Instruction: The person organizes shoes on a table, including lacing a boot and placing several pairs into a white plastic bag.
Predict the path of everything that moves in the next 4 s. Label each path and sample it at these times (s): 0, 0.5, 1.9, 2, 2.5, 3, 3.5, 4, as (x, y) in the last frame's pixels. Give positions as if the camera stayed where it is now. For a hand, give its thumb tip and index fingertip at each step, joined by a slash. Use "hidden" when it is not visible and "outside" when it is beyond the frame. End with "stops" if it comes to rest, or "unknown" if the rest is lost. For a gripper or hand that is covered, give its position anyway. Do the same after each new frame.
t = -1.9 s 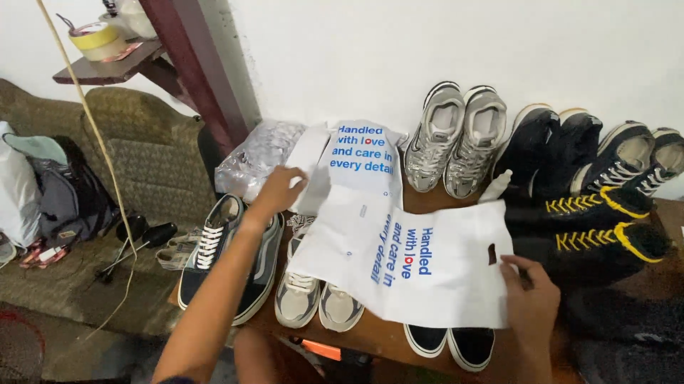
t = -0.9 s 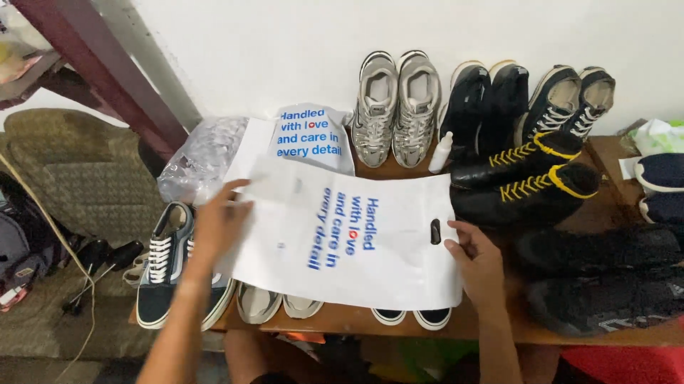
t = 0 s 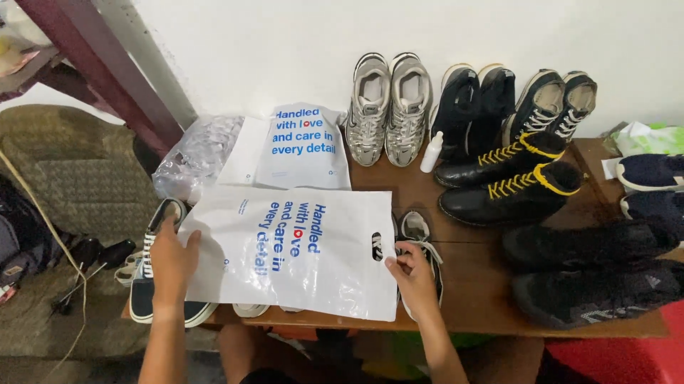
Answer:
white printed plastic bag: (289, 251) (309, 258) (397, 223) (398, 226) (401, 229) (408, 224) (400, 235) (359, 196)
left hand: (197, 231)/(173, 216) (326, 214)/(318, 177) (337, 140)/(343, 138) (325, 106)/(333, 103) (411, 152)/(405, 162) (399, 160)/(395, 148) (382, 137)/(382, 123) (255, 197)/(266, 197)
right hand: (389, 260)/(395, 246) (407, 282)/(403, 257) (440, 148)/(447, 141) (434, 149)/(441, 152) (438, 168)/(441, 173) (447, 177)/(434, 179) (449, 195)/(441, 204) (480, 79)/(470, 102)

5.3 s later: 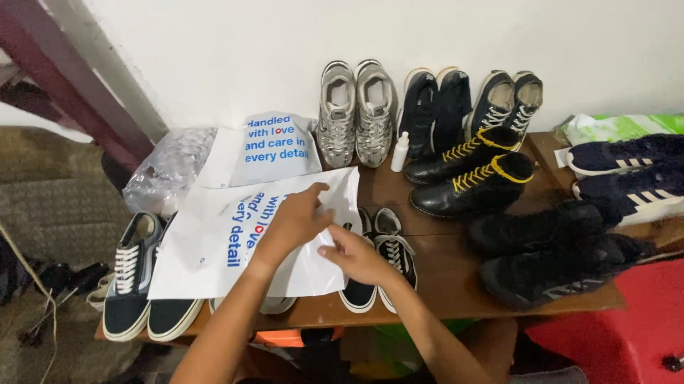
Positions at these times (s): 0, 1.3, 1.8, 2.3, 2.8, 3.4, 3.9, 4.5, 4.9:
white printed plastic bag: (254, 235) (249, 238) (260, 239) (309, 236) (333, 238) (338, 239) (341, 238) (344, 244) (368, 240)
pair of black sneakers with white laces: (379, 259) (405, 246) (421, 243) (501, 255) (462, 255) hidden hidden hidden (395, 317)
left hand: (334, 214)/(325, 189) (307, 219)/(314, 206) (325, 220)/(331, 208) (393, 225)/(401, 209) (426, 233)/(431, 218) (452, 261)/(452, 245) (412, 290)/(416, 266) (372, 305)/(376, 309) (327, 310)/(329, 312)
right hand: (320, 249)/(313, 244) (410, 204)/(419, 218) (433, 216)/(434, 222) (541, 245)/(535, 239) (476, 252)/(472, 240) (427, 267)/(431, 276) (409, 271)/(405, 270) (449, 247)/(432, 234) (451, 303)/(443, 290)

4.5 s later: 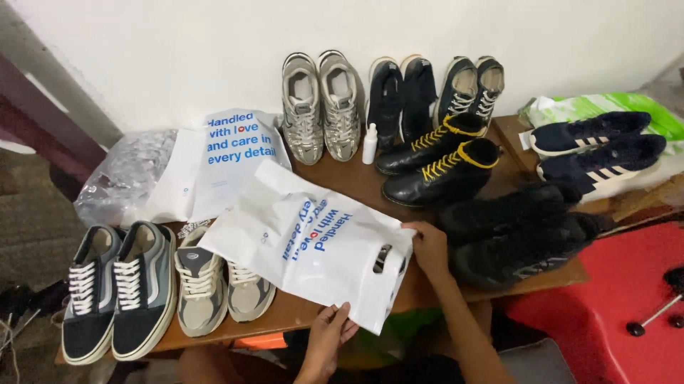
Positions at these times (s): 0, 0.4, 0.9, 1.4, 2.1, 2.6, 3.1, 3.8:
white printed plastic bag: (315, 243) (339, 237) (340, 240) (337, 238) (347, 225) (341, 274) (346, 292) (337, 283)
pair of black sneakers with white laces: hidden (371, 312) (359, 316) (355, 317) (338, 234) hidden hidden hidden
left hand: (347, 303)/(351, 306) (303, 312)/(305, 313) (330, 332)/(305, 305) (292, 317)/(299, 299) (243, 236)/(263, 223) (258, 328)/(267, 307) (266, 369)/(275, 372) (322, 315)/(313, 319)
right hand: (420, 237)/(403, 226) (424, 293)/(416, 281) (403, 309)/(407, 288) (431, 297)/(413, 279) (441, 216)/(429, 205) (461, 297)/(441, 289) (444, 376)/(426, 360) (359, 312)/(353, 307)

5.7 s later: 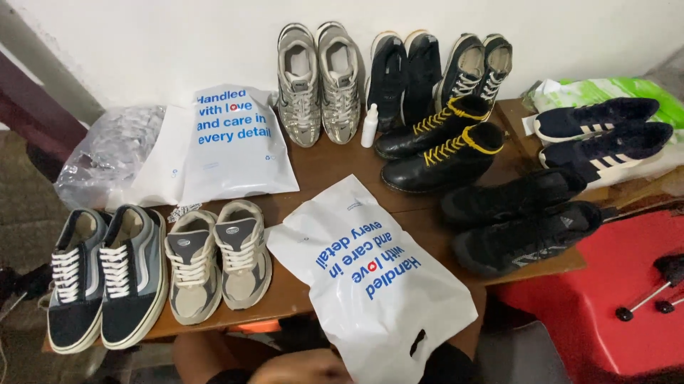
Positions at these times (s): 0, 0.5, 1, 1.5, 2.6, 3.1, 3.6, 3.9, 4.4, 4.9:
white printed plastic bag: (369, 277) (370, 280) (376, 270) (388, 262) (348, 243) stops
left hand: (349, 379)/(358, 376) (377, 263)/(384, 241) (377, 247)/(382, 243) (365, 253)/(363, 239) (311, 259)/(296, 247) (298, 234)/(286, 224) (292, 175)/(277, 175) (285, 164)/(281, 163) (286, 169)/(281, 168) (280, 178)/(271, 177)

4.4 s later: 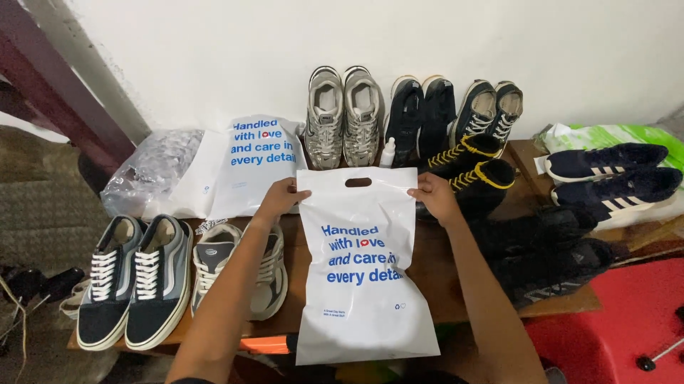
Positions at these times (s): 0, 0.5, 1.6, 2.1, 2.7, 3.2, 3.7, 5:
white printed plastic bag: (363, 265) (361, 266) (357, 267) (358, 265) (359, 268) (359, 269) (359, 265) (360, 280)
left hand: (308, 191)/(304, 190) (303, 198)/(295, 197) (299, 192)/(296, 191) (299, 192)/(295, 193) (298, 194)/(293, 194) (300, 194)/(291, 194) (294, 188)/(287, 182) (348, 226)/(348, 229)
right hand: (409, 188)/(412, 183) (398, 181)/(412, 154) (305, 195)/(306, 178) (299, 197)/(303, 182) (345, 195)/(344, 182) (395, 192)/(398, 176) (410, 184)/(414, 180) (380, 223)/(369, 226)

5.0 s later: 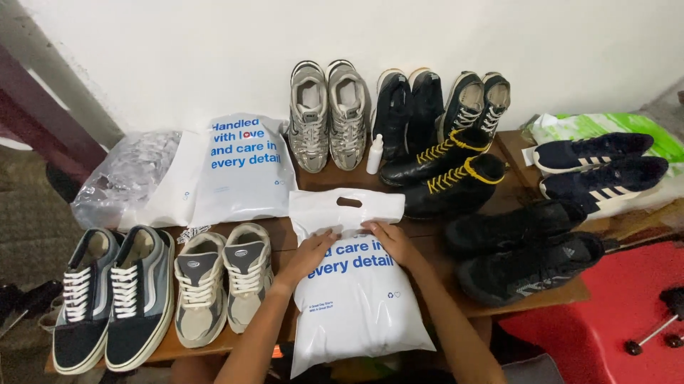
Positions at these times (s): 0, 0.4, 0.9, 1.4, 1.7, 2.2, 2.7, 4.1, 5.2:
white printed plastic bag: (353, 283) (353, 278) (353, 278) (353, 276) (353, 274) stops
black boot with yellow laces: (451, 188) (458, 183) (459, 183) (482, 185) (483, 184) (483, 187) (480, 186) (478, 189) (476, 195)
right hand: (371, 223)/(360, 226) (394, 208)/(386, 192) (398, 215)/(388, 186) (422, 211)/(420, 183) (427, 209)/(424, 182) (452, 211)/(456, 198) (492, 309)/(477, 256) (458, 205)/(457, 179) (472, 150)/(476, 146)

